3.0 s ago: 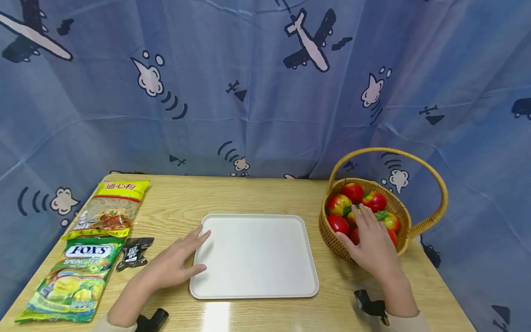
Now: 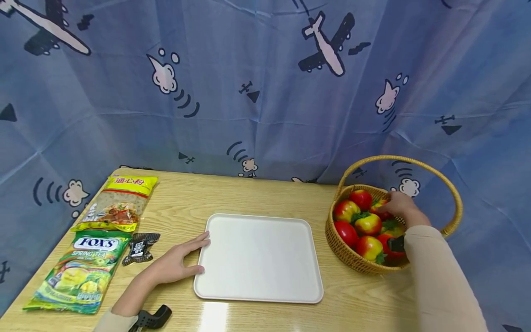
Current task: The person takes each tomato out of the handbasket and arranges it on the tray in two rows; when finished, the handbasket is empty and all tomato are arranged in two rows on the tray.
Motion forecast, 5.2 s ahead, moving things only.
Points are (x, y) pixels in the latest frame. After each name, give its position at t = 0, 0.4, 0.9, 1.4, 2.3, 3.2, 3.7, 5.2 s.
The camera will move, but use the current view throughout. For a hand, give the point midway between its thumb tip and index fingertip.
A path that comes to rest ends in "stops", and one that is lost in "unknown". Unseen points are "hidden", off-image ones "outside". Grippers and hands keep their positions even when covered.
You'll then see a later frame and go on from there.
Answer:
red and yellow tomato: (382, 207) (380, 208) (381, 209) (384, 207) (389, 204) (367, 201) (343, 206) (249, 223)
right hand: (388, 204) (387, 212) (389, 209) (391, 210) (398, 203) (375, 198) (351, 203) (260, 221)

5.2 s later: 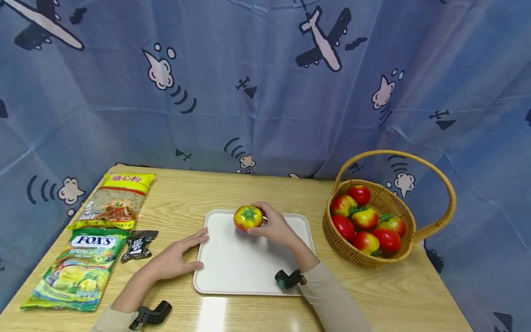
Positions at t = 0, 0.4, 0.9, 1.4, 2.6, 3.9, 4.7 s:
red and yellow tomato: (248, 219) (236, 217) (224, 217) stops
right hand: (258, 216) (246, 215) (234, 215) (234, 213) (244, 207) (325, 196) (369, 191)

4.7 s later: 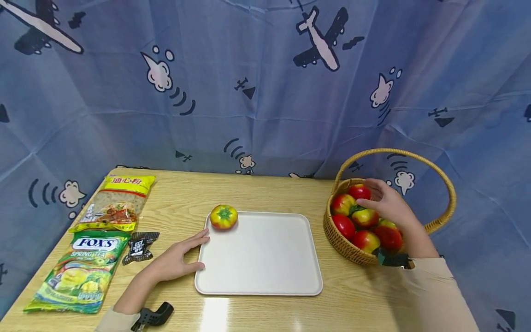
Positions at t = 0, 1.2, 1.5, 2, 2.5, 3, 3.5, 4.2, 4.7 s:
red and yellow tomato: (365, 217) (364, 216) (363, 214) (364, 214) (369, 210) (371, 205) (354, 201) (305, 212) (281, 214)
right hand: (369, 189) (368, 214) (367, 216) (369, 213) (375, 207) (377, 202) (360, 198) (313, 208) (288, 211)

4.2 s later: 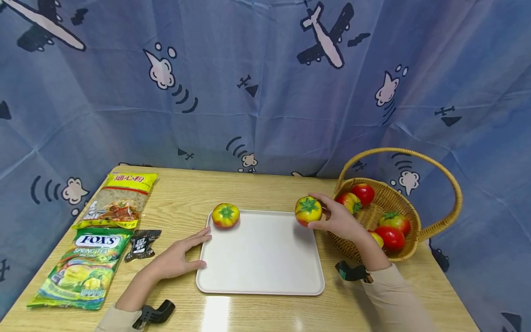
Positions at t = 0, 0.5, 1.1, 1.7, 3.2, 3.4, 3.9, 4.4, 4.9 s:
red and yellow tomato: (308, 211) (283, 213) (261, 217) (253, 217) stops
right hand: (316, 208) (291, 211) (269, 213) (261, 213) (281, 208) (289, 205) (318, 196) (347, 184) (367, 178)

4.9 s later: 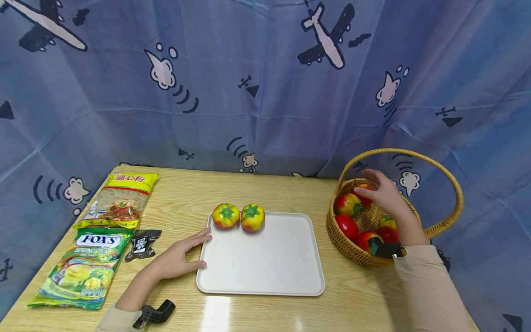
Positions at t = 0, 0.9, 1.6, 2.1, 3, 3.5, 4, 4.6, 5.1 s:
right hand: (368, 178) (372, 181) (375, 183) (373, 189) (362, 194) (365, 194) (376, 195) (375, 189) (375, 187)

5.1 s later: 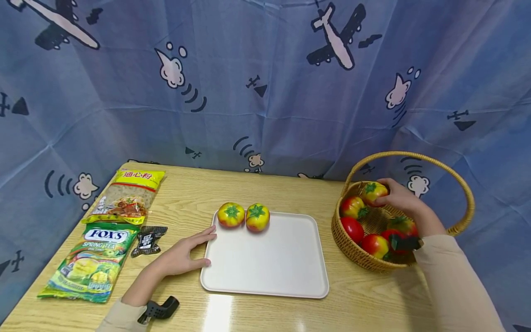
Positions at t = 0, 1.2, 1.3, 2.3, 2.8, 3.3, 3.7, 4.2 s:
red and yellow tomato: (375, 194) (348, 204) (345, 205) (303, 217) (289, 216) (283, 219) stops
right hand: (383, 190) (356, 201) (352, 202) (310, 214) (299, 213) (292, 216) stops

